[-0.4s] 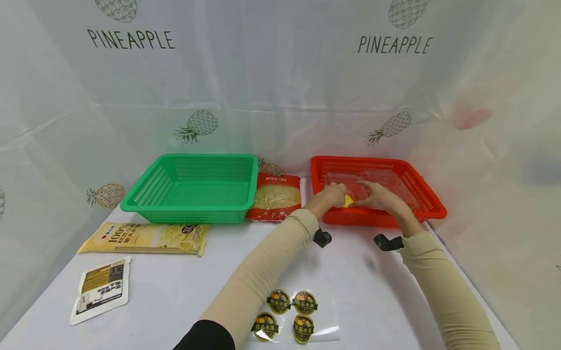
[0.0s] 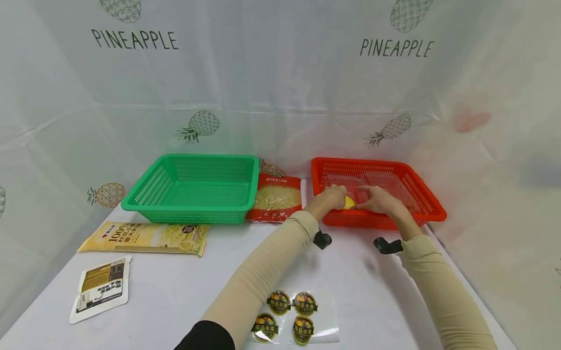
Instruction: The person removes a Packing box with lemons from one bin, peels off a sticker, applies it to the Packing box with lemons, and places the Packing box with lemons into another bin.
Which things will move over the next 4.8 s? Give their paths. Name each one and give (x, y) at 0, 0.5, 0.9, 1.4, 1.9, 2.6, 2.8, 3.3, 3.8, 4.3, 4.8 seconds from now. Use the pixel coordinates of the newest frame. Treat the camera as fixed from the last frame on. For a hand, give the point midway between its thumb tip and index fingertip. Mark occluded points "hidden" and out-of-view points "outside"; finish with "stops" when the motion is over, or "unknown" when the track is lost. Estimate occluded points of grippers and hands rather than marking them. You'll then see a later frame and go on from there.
clear plastic box with a lemon: (349, 193) (348, 192) (348, 190) (347, 187) (348, 183) (345, 184) (342, 186) (331, 195) (321, 200) (307, 203) (296, 207)
left hand: (346, 202) (345, 201) (345, 198) (345, 184) (344, 178) (334, 175) (329, 177) (315, 187) (302, 195) (283, 195) (264, 196)
right hand: (357, 198) (358, 198) (360, 195) (359, 189) (361, 182) (365, 170) (364, 169) (357, 172) (345, 179) (335, 189) (325, 196)

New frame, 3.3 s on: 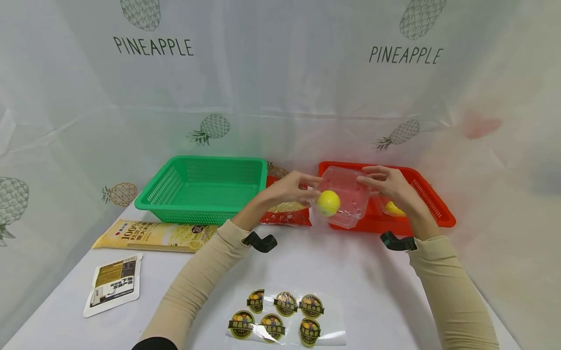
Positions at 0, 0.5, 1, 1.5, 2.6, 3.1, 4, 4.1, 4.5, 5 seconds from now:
clear plastic box with a lemon: (339, 197) (330, 202) (316, 204) (304, 208) (297, 236) (293, 242) stops
left hand: (324, 189) (311, 197) (292, 197) (273, 197) (268, 214) (266, 225) (265, 231) stops
right hand: (365, 176) (353, 183) (343, 192) (333, 198) (328, 226) (323, 236) stops

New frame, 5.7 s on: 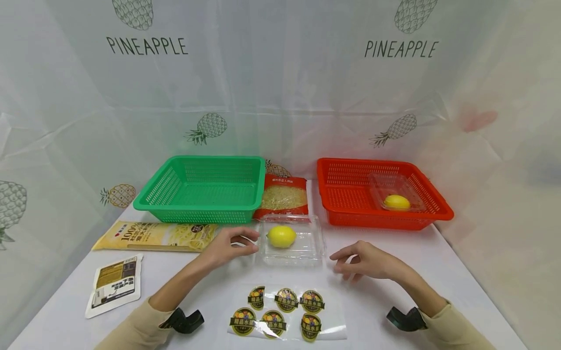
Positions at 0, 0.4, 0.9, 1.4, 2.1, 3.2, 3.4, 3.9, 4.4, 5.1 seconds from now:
left hand: (257, 245) (269, 268) (285, 300) (287, 309) stops
right hand: (337, 269) (330, 286) (320, 294) (313, 300) (311, 302) (312, 305) (312, 305) (310, 303) (312, 302) (313, 295)

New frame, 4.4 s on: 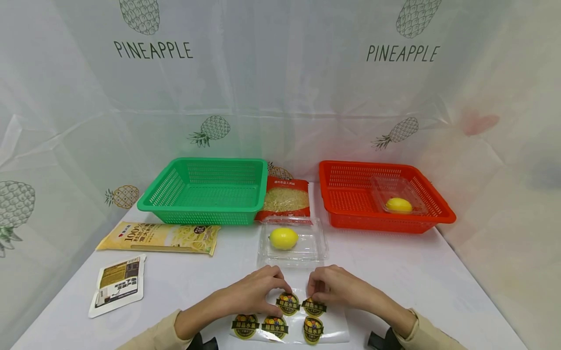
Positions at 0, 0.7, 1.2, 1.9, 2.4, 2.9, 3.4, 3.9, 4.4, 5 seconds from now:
round black and gold sticker: (314, 306) (313, 301) (311, 280) (307, 262) (304, 253) (301, 247) (297, 240) (293, 233) stops
left hand: (288, 311) (289, 311) (290, 308) (292, 274) (294, 253) (294, 246) (292, 240) (286, 233) (287, 229) (290, 229)
right hand: (314, 304) (315, 296) (314, 277) (307, 256) (303, 246) (301, 240) (297, 234) stops

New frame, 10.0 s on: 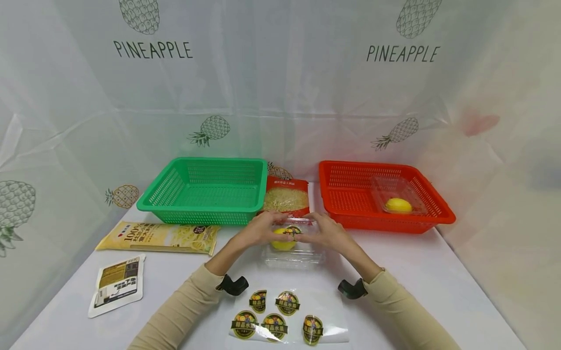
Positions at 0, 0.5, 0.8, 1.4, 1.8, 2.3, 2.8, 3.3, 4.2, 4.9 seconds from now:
left hand: (292, 229) (290, 225) (291, 224) (290, 225) (290, 227) (292, 229) (286, 227) (269, 228) (261, 232) (261, 232)
right hand: (301, 229) (304, 227) (302, 226) (302, 226) (303, 227) (300, 229) (306, 224) (317, 230) (322, 240) (322, 240)

